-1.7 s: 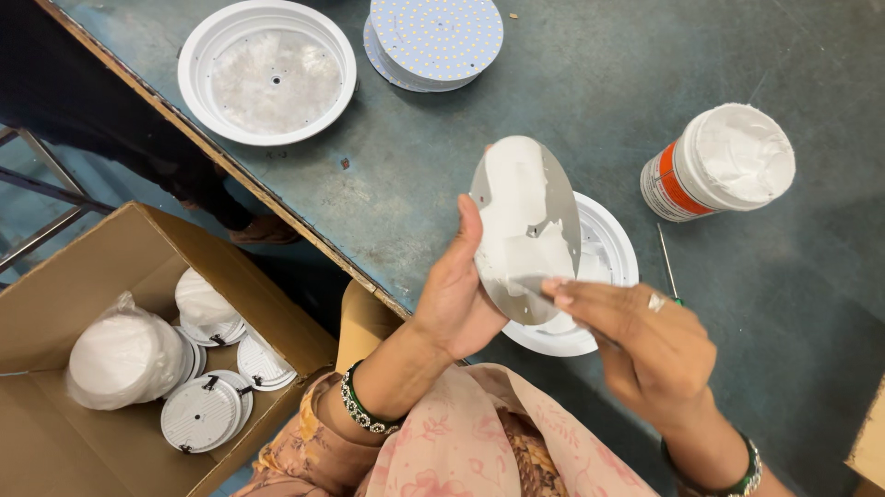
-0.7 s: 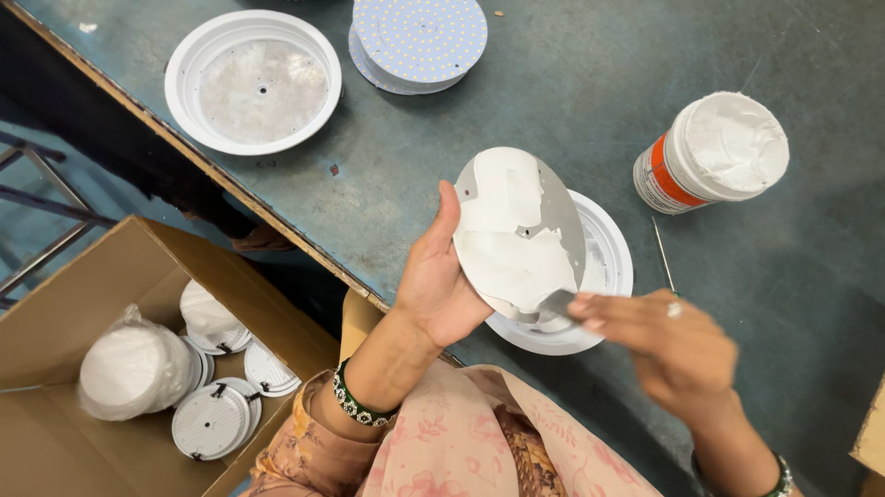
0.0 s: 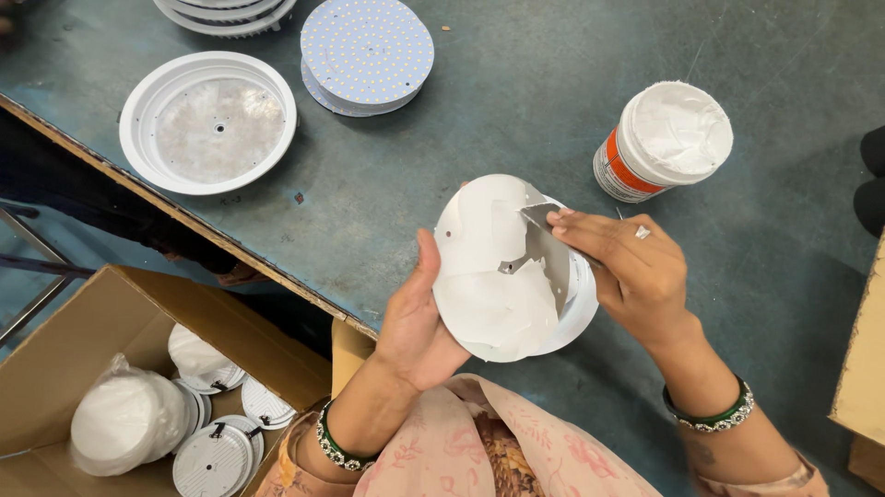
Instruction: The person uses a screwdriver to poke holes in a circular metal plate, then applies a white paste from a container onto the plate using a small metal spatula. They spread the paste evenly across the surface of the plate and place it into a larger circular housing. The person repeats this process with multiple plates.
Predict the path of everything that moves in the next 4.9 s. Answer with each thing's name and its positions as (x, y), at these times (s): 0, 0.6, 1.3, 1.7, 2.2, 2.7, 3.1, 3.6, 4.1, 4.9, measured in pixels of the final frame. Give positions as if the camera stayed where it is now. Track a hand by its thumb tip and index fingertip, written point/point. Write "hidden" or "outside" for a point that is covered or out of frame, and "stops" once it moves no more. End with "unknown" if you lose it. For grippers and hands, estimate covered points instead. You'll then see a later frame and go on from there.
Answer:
round metal LED plate: (501, 268) (488, 260) (477, 271) (528, 261) (572, 234) (540, 239) (531, 250) (512, 243) stops
small metal spatula: (543, 217) (559, 239) (684, 127) (705, 132) (673, 169) (541, 236) (572, 215) (554, 271) (560, 224) (513, 268)
left hand: (419, 232)/(500, 222) (400, 222)/(482, 212) (398, 238)/(472, 228) (456, 213)/(522, 209) (498, 182)/(567, 184) (462, 197)/(540, 194) (449, 209)/(523, 199) (436, 212)/(510, 200) (441, 212)/(511, 192) (442, 211)/(503, 175)
right hand: (572, 240)/(561, 229) (612, 258)/(590, 255) (686, 125)/(687, 111) (706, 127)/(700, 116) (671, 175)/(669, 159) (582, 263)/(560, 247) (628, 232)/(588, 236) (589, 307)/(564, 294) (605, 244)/(581, 241) (564, 292)/(533, 284)

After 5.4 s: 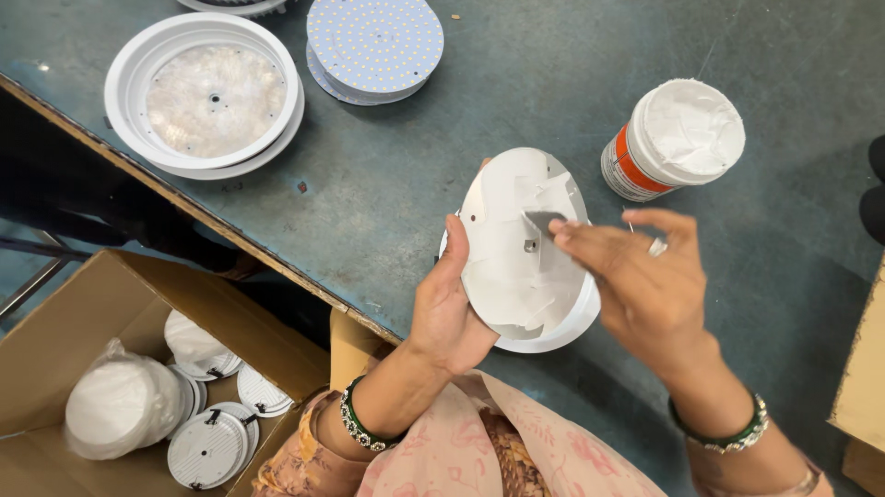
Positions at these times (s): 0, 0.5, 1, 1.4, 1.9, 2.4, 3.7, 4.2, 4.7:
round metal LED plate: (524, 244) (527, 244) (520, 244) (516, 243) (522, 253) (513, 254) (496, 246) (521, 211) (531, 267)
small metal spatula: (545, 222) (564, 243) (529, 252) (566, 260) (572, 207) (565, 236) (533, 288) (680, 270) (689, 273)
left hand: (447, 214)/(500, 173) (450, 213)/(512, 178) (452, 215)/(503, 172) (447, 211)/(512, 178) (439, 218)/(521, 208) (419, 218)/(490, 191) (414, 225)/(476, 196) (506, 239)/(522, 177) (551, 337)/(575, 288)
right hand: (589, 248)/(565, 239) (604, 267)/(586, 258) (573, 280)/(553, 268) (613, 284)/(598, 275) (613, 236)/(590, 233) (618, 267)/(591, 265) (559, 321)/(549, 303) (699, 282)/(701, 272) (711, 286)/(712, 276)

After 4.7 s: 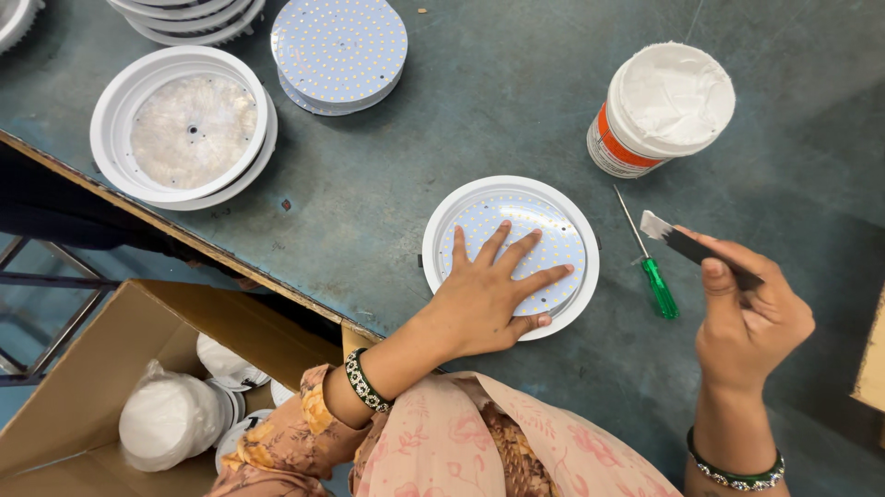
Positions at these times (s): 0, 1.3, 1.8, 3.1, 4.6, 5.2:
round metal LED plate: (514, 253) (497, 172) outside outside stops
small metal spatula: (684, 244) (627, 243) (628, 245) (625, 227) (659, 83) (680, 67)
white round housing: (510, 257) (495, 172) outside outside stops
white round housing: (180, 124) (180, 124) (180, 124) (158, 150) (457, 30) (466, 38)
left hand: (547, 321)/(569, 270) (409, 185)/(401, 170) (528, 67)/(514, 50) (281, 205)/(267, 175) (488, 136)/(489, 107) (463, 67)/(464, 52)
right hand: (708, 257)/(710, 246) (652, 243)/(644, 238) (657, 245)/(651, 238) (651, 225)/(650, 219) (671, 84)/(650, 82) (701, 62)/(688, 42)

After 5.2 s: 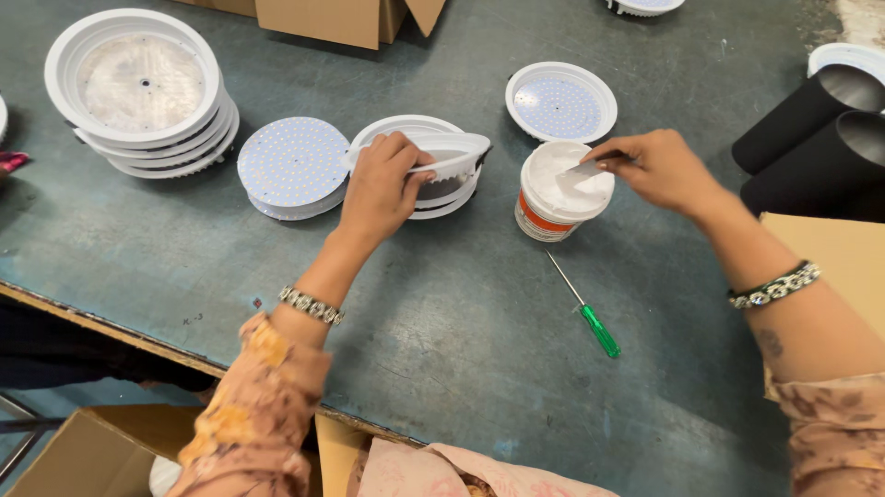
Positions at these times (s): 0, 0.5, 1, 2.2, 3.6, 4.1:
small metal spatula: (588, 170) (605, 187) (627, 210) (483, 292) (543, 343) (539, 321)
white round housing: (431, 160) (462, 309) (511, 318) (512, 314) (518, 314) (507, 331)
left hand: (430, 177)/(430, 167) (456, 370)/(465, 358) (501, 395)/(505, 364) (466, 278)/(463, 262) (466, 279)/(463, 262) (455, 302)/(448, 285)
right hand: (601, 167)/(590, 153) (608, 187)/(599, 176) (640, 199)/(633, 194) (513, 311)/(483, 300) (583, 362)/(550, 358) (573, 334)/(545, 326)

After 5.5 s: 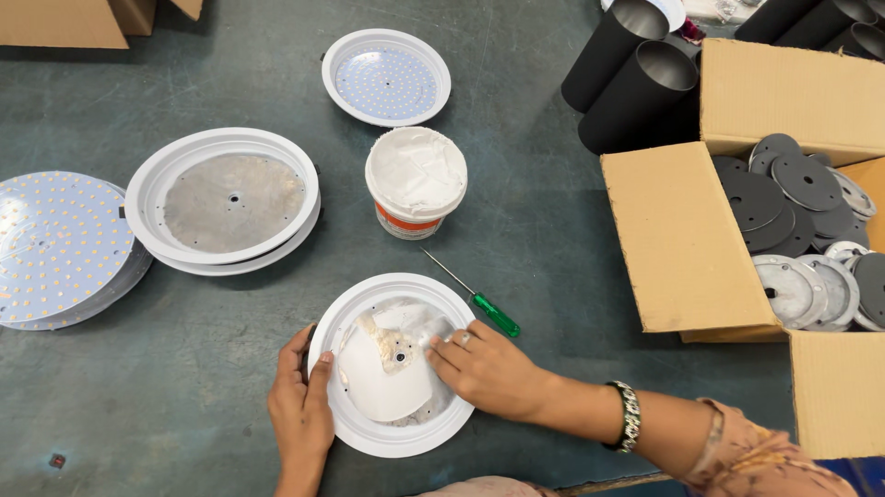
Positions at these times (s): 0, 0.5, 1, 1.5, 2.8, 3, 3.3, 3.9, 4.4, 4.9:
small metal spatula: (436, 335) (414, 316) (436, 319) (437, 320) (437, 318) (436, 318) (451, 310) (483, 258) (488, 183) (427, 138)
left hand: (326, 356)/(311, 332) (331, 355)/(310, 334) (332, 353)/(312, 332) (333, 351)/(313, 331) (335, 349)/(315, 324) (335, 346)/(314, 322) (336, 344)/(315, 320) (335, 341)/(315, 316) (333, 336)/(314, 312) (335, 328)/(318, 302)
right hand: (451, 372)/(431, 348) (443, 328)/(432, 317) (454, 322)/(445, 311) (455, 322)/(445, 312) (455, 319)/(445, 309) (455, 319)/(446, 309) (465, 307)/(455, 296) (497, 261)/(489, 245) (500, 182)/(493, 168) (442, 133)/(425, 127)

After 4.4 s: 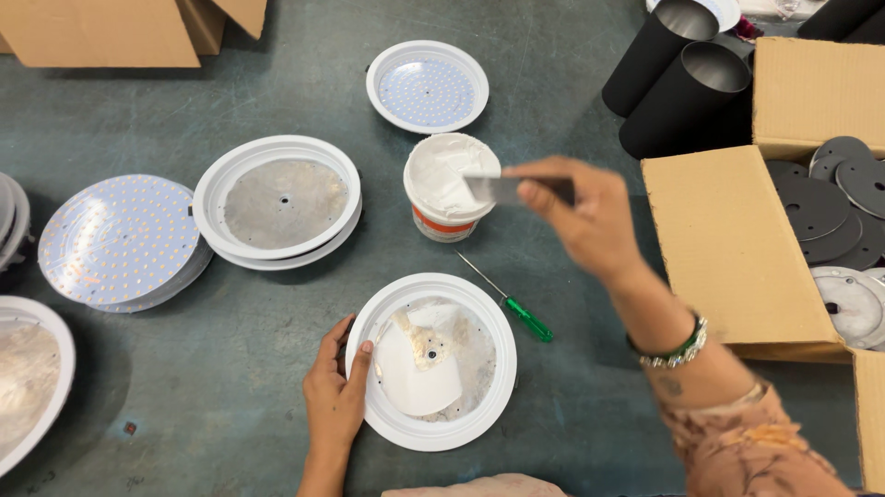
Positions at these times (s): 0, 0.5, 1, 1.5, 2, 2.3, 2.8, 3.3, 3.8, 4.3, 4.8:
small metal spatula: (512, 189) (451, 148) (452, 170) (458, 166) (471, 172) (508, 141) (519, 171) (421, 296) (406, 314) (390, 312) (386, 312)
white round housing: (431, 360) (435, 353) (434, 354) (434, 353) stops
left hand: (368, 342)/(349, 319) (369, 334)/(353, 309) (368, 334)/(353, 309) (370, 333)/(353, 308) (369, 331)/(351, 308) (369, 332)/(352, 309) (366, 327)/(348, 303) (366, 322)/(355, 297) stops
right hand: (523, 188)/(516, 174) (466, 143)/(450, 138) (468, 173)/(457, 170) (465, 164)/(450, 154) (476, 170)/(462, 163) (515, 128)/(506, 126) (522, 155)/(516, 156) (459, 296)/(434, 284) (438, 327)/(409, 318) (425, 315)/(398, 308) (418, 321)/(396, 312)

